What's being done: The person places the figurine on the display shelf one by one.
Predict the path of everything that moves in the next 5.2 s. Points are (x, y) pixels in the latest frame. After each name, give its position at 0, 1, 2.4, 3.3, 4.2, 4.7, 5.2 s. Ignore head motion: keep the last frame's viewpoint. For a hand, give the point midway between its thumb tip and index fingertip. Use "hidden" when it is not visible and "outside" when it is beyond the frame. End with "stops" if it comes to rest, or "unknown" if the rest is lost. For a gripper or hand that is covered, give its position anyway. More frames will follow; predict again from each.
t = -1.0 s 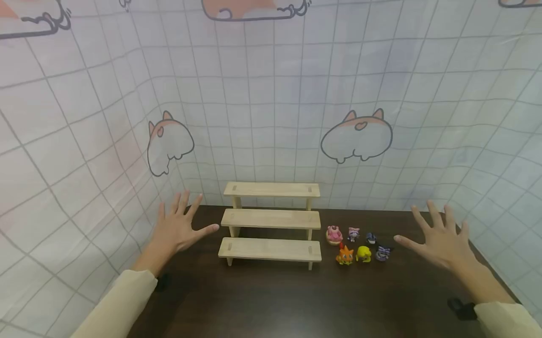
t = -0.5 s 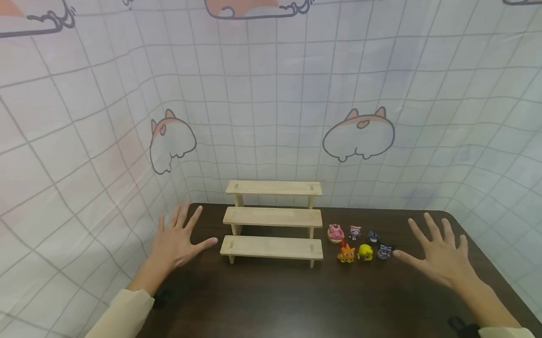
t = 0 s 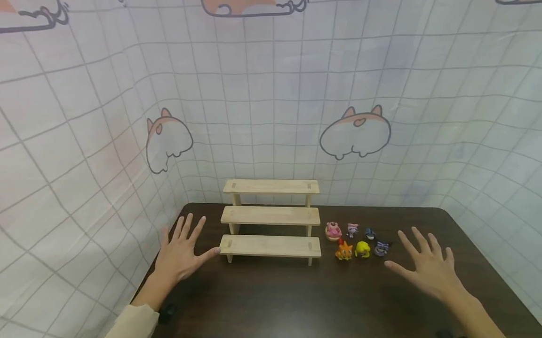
purple and black Kuromi figurine: (382, 249) (382, 249) (382, 249) (385, 248) (379, 234) (365, 229) (345, 225)
right hand: (388, 242) (381, 244) (378, 240) (380, 240) (376, 228) (363, 224) (342, 219)

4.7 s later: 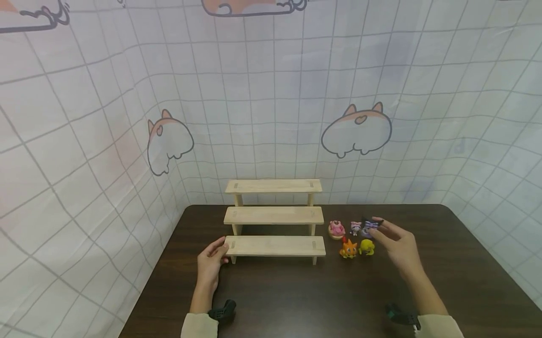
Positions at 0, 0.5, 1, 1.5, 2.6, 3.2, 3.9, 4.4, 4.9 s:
purple and black Kuromi figurine: (370, 226) (349, 222) (325, 217) (293, 214) (251, 212) (244, 208) stops
right hand: (367, 221) (346, 216) (322, 212) (292, 208) (252, 207) (245, 204) stops

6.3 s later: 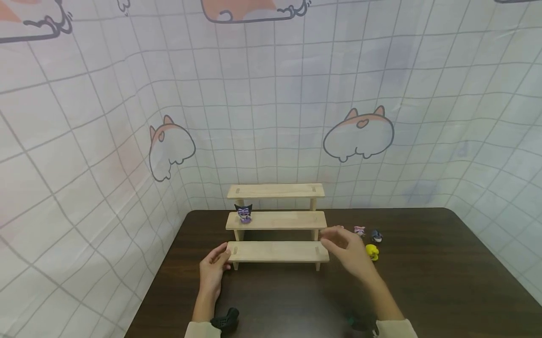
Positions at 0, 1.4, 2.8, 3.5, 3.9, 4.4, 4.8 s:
yellow figurine: (372, 253) (372, 253) (370, 251) (370, 251) (372, 247) (374, 240) (371, 234)
right hand: (319, 234) (372, 237) (365, 244) (364, 244) (366, 240) (369, 232) (365, 228)

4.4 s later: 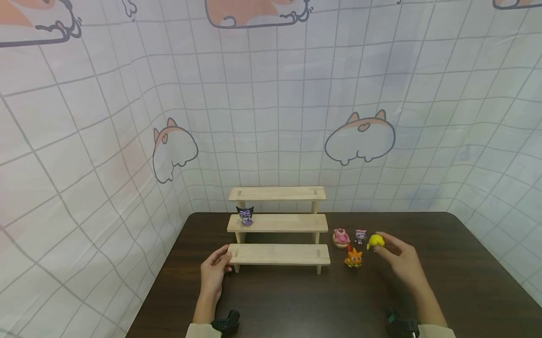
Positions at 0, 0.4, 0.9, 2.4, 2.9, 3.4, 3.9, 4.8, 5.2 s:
yellow figurine: (376, 243) (372, 238) (354, 237) (299, 247) (289, 226) (283, 217) (280, 215) stops
right hand: (370, 236) (367, 231) (349, 231) (295, 240) (286, 221) (281, 211) (277, 210) stops

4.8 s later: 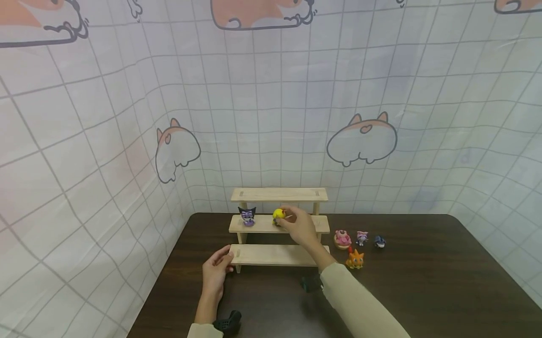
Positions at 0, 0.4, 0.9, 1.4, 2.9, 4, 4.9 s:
right hand: (277, 212) (277, 212) (280, 212) (296, 223) (358, 238) (351, 253) (351, 254)

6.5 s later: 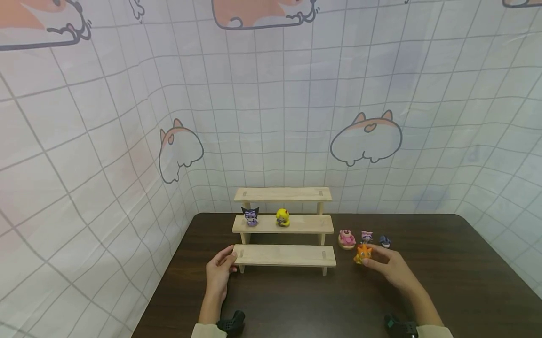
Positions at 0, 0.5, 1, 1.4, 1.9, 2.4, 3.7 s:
orange figurine: (363, 253) (366, 246) (358, 239) (345, 238) (332, 234) (321, 225) (313, 218)
right hand: (359, 248) (362, 241) (355, 236) (343, 235) (330, 231) (319, 221) (310, 213)

